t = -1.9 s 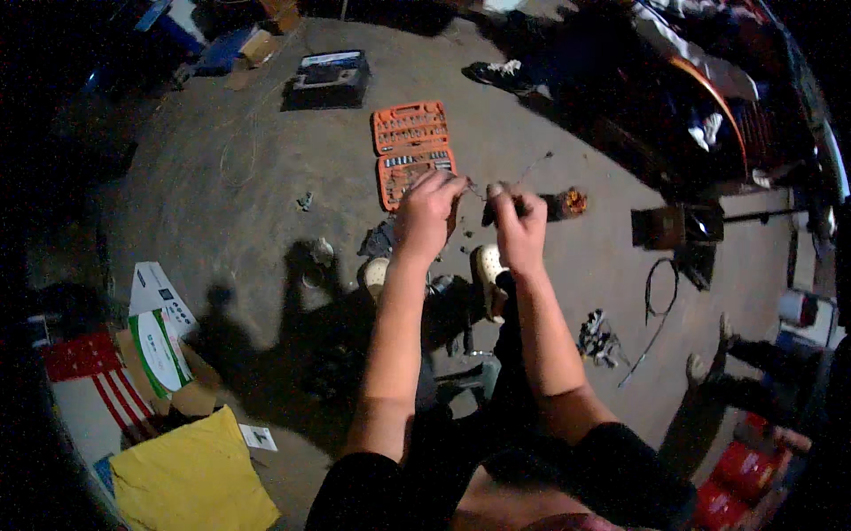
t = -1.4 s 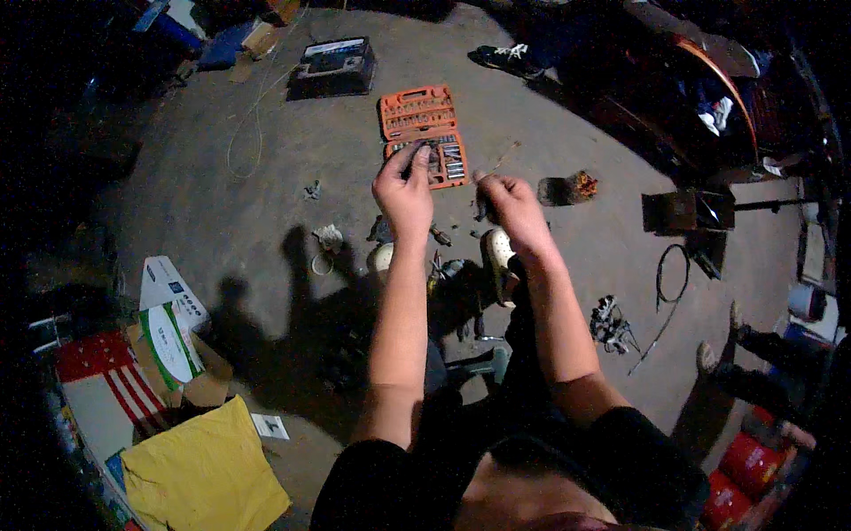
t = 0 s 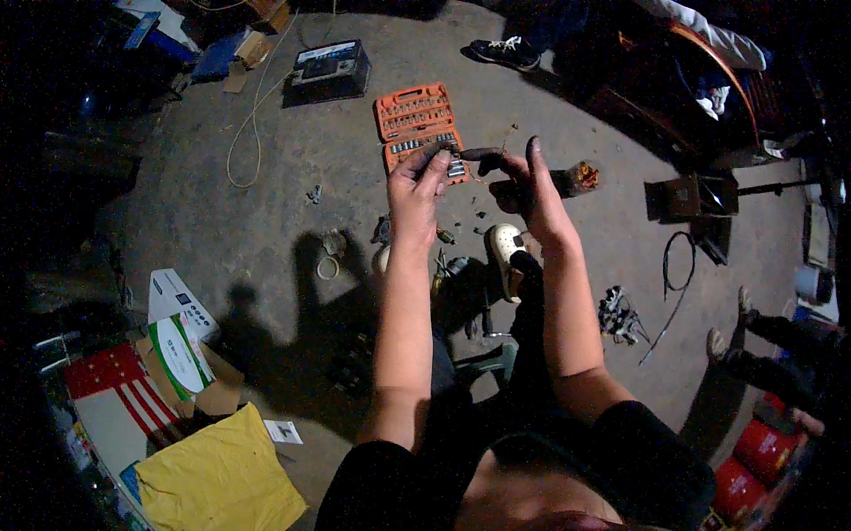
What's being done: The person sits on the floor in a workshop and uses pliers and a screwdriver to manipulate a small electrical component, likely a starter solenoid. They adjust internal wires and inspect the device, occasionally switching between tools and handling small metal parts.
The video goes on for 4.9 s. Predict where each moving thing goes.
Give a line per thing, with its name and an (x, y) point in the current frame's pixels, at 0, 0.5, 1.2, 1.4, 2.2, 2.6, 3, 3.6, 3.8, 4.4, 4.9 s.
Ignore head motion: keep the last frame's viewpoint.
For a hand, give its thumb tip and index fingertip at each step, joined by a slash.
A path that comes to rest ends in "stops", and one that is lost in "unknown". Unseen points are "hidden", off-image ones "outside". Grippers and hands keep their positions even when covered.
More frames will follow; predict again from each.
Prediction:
small black component with thin copper wires: (508, 167) (511, 164) (518, 152) (493, 156) (486, 152) (481, 154) (497, 160) (490, 158) (490, 157) (487, 155) (502, 161)
left hand: (443, 156)/(445, 150) (438, 154)/(438, 148) (433, 150)/(427, 143) (464, 162)/(459, 149) (464, 158)/(463, 153) (454, 155)/(452, 149) (471, 168)/(466, 160) stops
right hand: (534, 139)/(483, 158) (548, 136)/(489, 145) (503, 152)/(507, 133) (486, 157)/(487, 158) (487, 153)/(489, 151) (479, 164)/(484, 160) (497, 166)/(505, 168) (494, 158)/(496, 152) (496, 155)/(496, 150) (491, 161)/(499, 160) (504, 154)/(507, 171)

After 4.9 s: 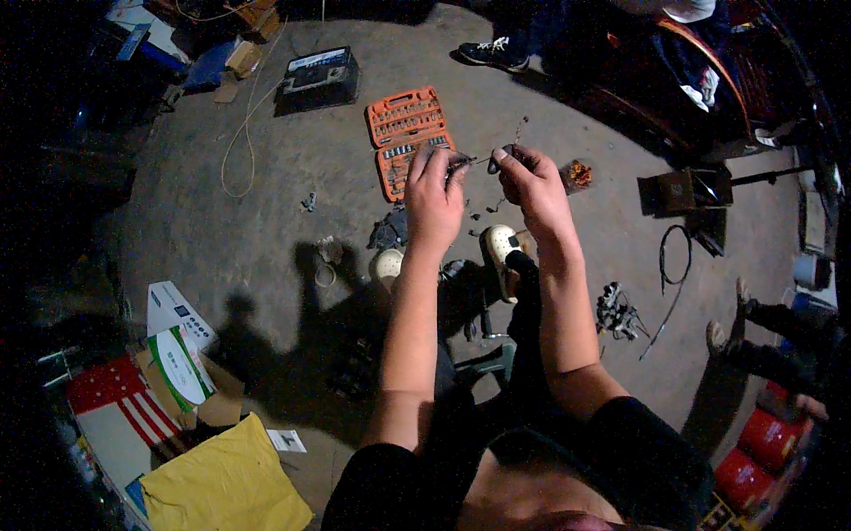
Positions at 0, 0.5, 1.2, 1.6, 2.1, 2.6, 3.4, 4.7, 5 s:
small black component with thin copper wires: (495, 162) (491, 172) (475, 159) (473, 153) (488, 149) (494, 147) (496, 147) (460, 177) (451, 181)
left hand: (462, 167)/(456, 160) (481, 180)/(476, 174) (460, 167)/(455, 154) (457, 164)/(454, 147) (461, 168)/(450, 141) (451, 159)/(445, 140) (441, 159)/(446, 138) (399, 152)/(404, 145) (420, 156)/(426, 141)
right hand: (496, 155)/(500, 171) (499, 151)/(494, 165) (483, 157)/(484, 157) (481, 156)/(481, 155) (491, 152)/(490, 151) (500, 148)/(498, 148) (502, 148)/(500, 149) (457, 197)/(452, 190) (449, 207)/(448, 188)

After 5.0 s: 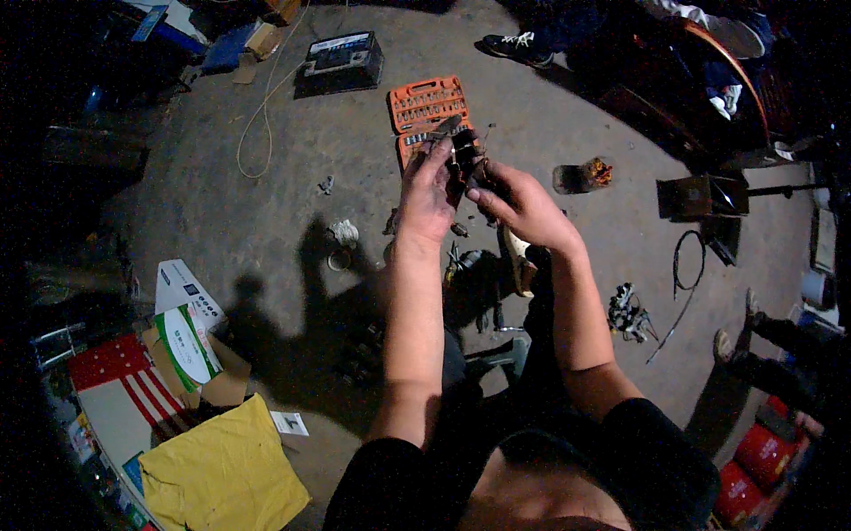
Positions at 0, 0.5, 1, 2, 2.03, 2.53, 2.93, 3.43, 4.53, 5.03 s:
small black component with thin copper wires: (479, 170) (479, 163) (511, 148) (493, 161) (492, 164) (498, 174) (490, 169) (502, 167) (495, 177) (443, 166)
left hand: (448, 143)/(454, 128) (460, 139)/(467, 126) (476, 159)/(467, 132) (483, 153)/(491, 150) (482, 153)/(490, 149) (486, 171)/(496, 172) (489, 163)/(494, 173) (489, 167)/(496, 170) (485, 180)/(489, 175) (440, 172)/(440, 170)
right hand: (475, 197)/(474, 177) (477, 188)/(482, 174) (510, 151)/(506, 154) (500, 156)/(490, 147) (497, 157)/(488, 146) (502, 158)/(503, 142) (507, 152)/(516, 141) (512, 149)/(513, 148) (547, 131)/(533, 134) (589, 159)/(585, 154)

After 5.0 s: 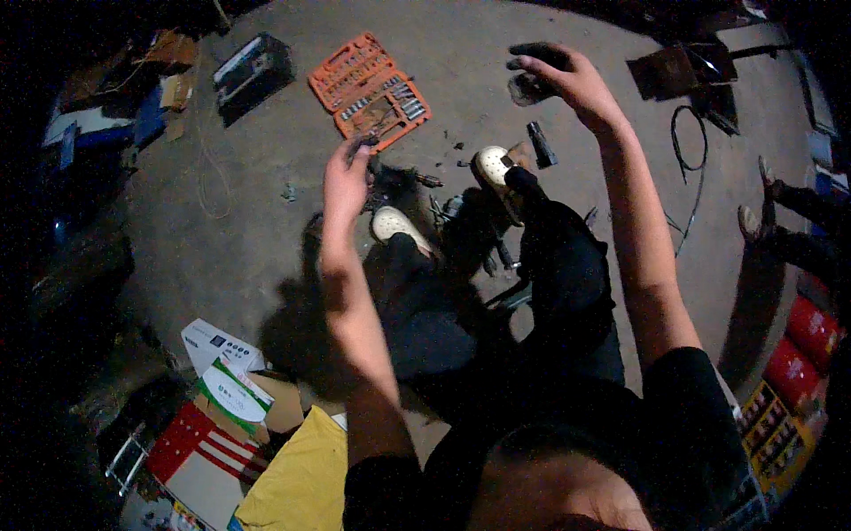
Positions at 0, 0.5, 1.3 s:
small black component with thin copper wires: (368, 141) (449, 141) (451, 127)
hammer with wooden handle: (519, 155) (535, 174) (537, 176)
left hand: (367, 149)/(369, 146) (447, 145)/(446, 146) (448, 127)/(437, 127)
right hand: (523, 68)/(519, 63) (546, 210)/(554, 194) (551, 217)/(555, 209)

